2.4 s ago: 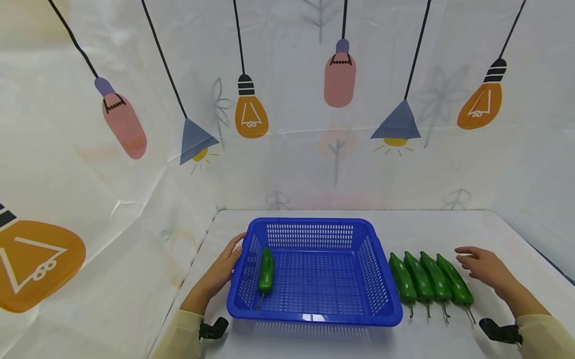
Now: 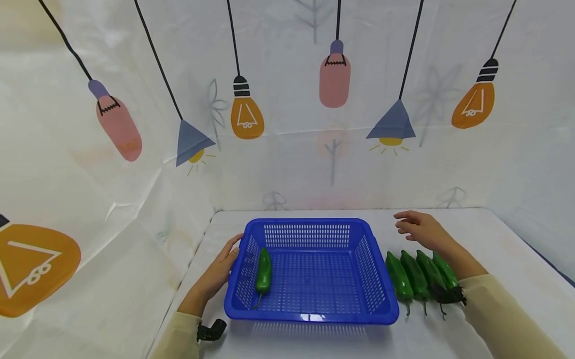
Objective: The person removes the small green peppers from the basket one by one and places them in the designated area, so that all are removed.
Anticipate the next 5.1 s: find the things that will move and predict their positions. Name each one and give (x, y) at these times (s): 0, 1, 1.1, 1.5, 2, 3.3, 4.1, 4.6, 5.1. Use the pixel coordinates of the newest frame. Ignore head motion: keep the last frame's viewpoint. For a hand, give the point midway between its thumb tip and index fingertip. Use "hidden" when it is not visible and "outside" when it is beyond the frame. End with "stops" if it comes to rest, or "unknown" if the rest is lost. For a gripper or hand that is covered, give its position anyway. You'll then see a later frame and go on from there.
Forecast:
right hand: (399, 221) (378, 214) (376, 214) (367, 212) (358, 213) (321, 223) (296, 234) (284, 241) (276, 251)

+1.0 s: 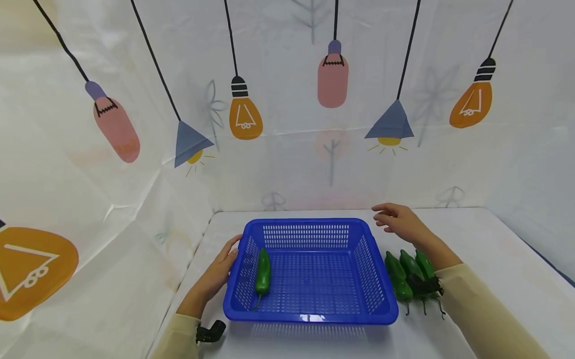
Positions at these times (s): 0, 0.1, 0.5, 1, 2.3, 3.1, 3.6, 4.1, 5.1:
right hand: (377, 214) (375, 213) (366, 212) (357, 213) (320, 224) (295, 235) (283, 242) (275, 252) (267, 264)

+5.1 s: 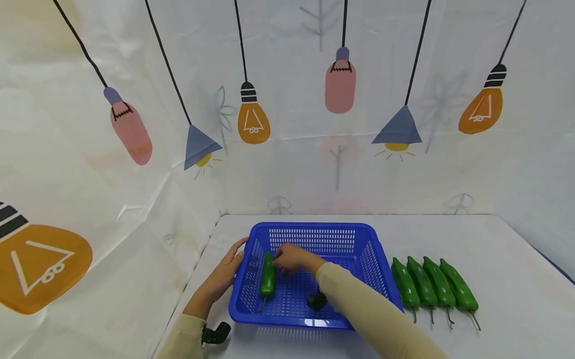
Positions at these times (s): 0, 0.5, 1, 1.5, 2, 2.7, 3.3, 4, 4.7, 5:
small green pepper: (268, 276) (270, 275) (271, 275) (273, 271) (277, 267) (290, 260) (299, 255) (313, 249) (326, 245) (335, 244)
right hand: (273, 267) (272, 268) (272, 267) (273, 263) (276, 259) (288, 251) (298, 246) (312, 240) (326, 234) (335, 233)

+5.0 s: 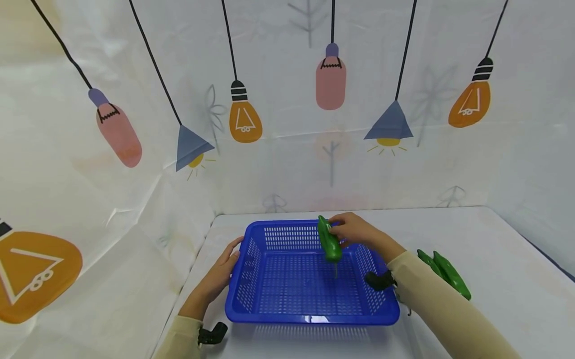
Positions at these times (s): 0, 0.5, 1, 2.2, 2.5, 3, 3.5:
small green pepper: (330, 240) (343, 238) (357, 236) (387, 238) (395, 240) (411, 248) (419, 252)
right hand: (330, 229) (344, 226) (358, 223) (392, 228) (401, 230) (415, 238) (424, 241)

